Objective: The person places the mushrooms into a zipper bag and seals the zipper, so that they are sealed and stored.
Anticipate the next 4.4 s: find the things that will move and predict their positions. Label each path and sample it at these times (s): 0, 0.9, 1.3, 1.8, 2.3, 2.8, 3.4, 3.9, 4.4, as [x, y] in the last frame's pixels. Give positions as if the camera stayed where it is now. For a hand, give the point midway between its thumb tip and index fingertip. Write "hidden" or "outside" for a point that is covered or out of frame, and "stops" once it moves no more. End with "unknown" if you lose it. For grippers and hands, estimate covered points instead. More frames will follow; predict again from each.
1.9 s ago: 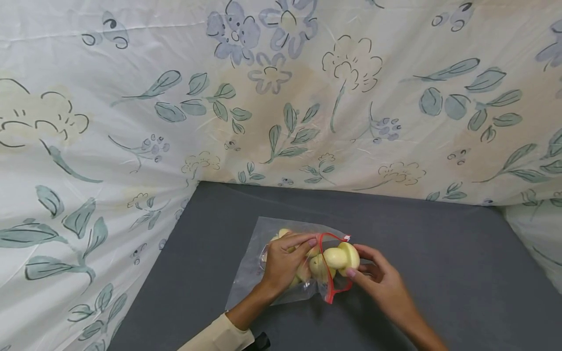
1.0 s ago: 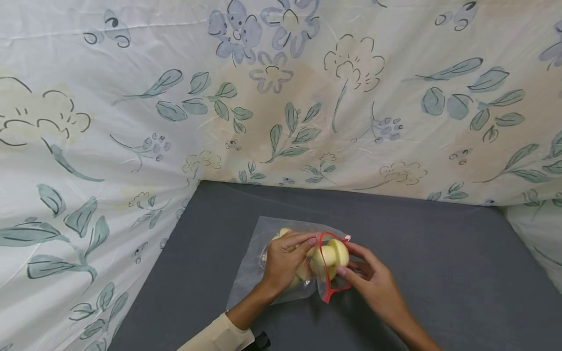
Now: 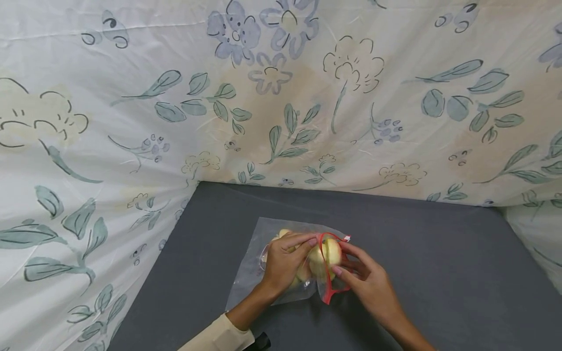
clear zipper bag with red seal: [290, 261] [289, 262] [288, 262] [289, 262] [289, 262] [291, 257] [294, 247] [301, 253] [312, 255]
pale yellow toy mushroom: [327, 254] [313, 261] [313, 262] [313, 263] [308, 261] hidden hidden hidden hidden
left hand: [321, 239] [322, 238] [321, 239] [321, 238] [316, 230] [300, 213] [293, 204] [315, 214] [330, 222]
right hand: [338, 257] [329, 267] [330, 273] [341, 270] [358, 268] [368, 268] [374, 269] [380, 267] [381, 267]

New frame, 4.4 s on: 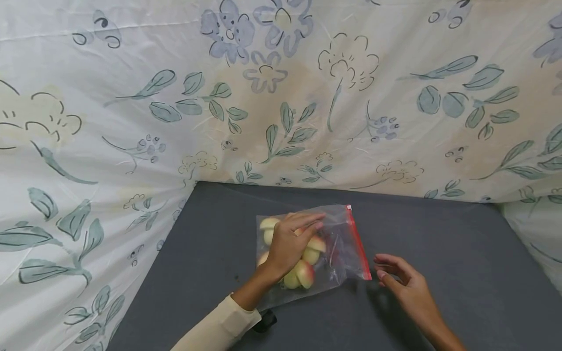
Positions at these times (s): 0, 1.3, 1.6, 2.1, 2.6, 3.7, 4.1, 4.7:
left hand: [326, 221] [334, 244] [335, 246] [335, 249] [336, 245] [351, 206] [352, 205] [353, 212]
right hand: [378, 264] [369, 216] [361, 210] [352, 207] [353, 208] [354, 214] stops

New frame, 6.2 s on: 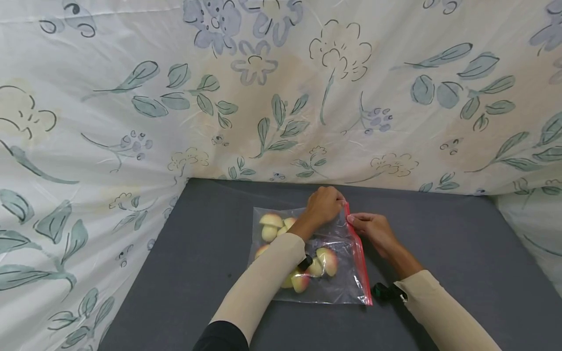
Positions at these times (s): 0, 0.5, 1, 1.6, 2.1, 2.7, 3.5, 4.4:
right hand: [350, 217] [350, 223] [350, 228] [352, 237] [352, 246] [354, 256] [353, 272] [354, 295]

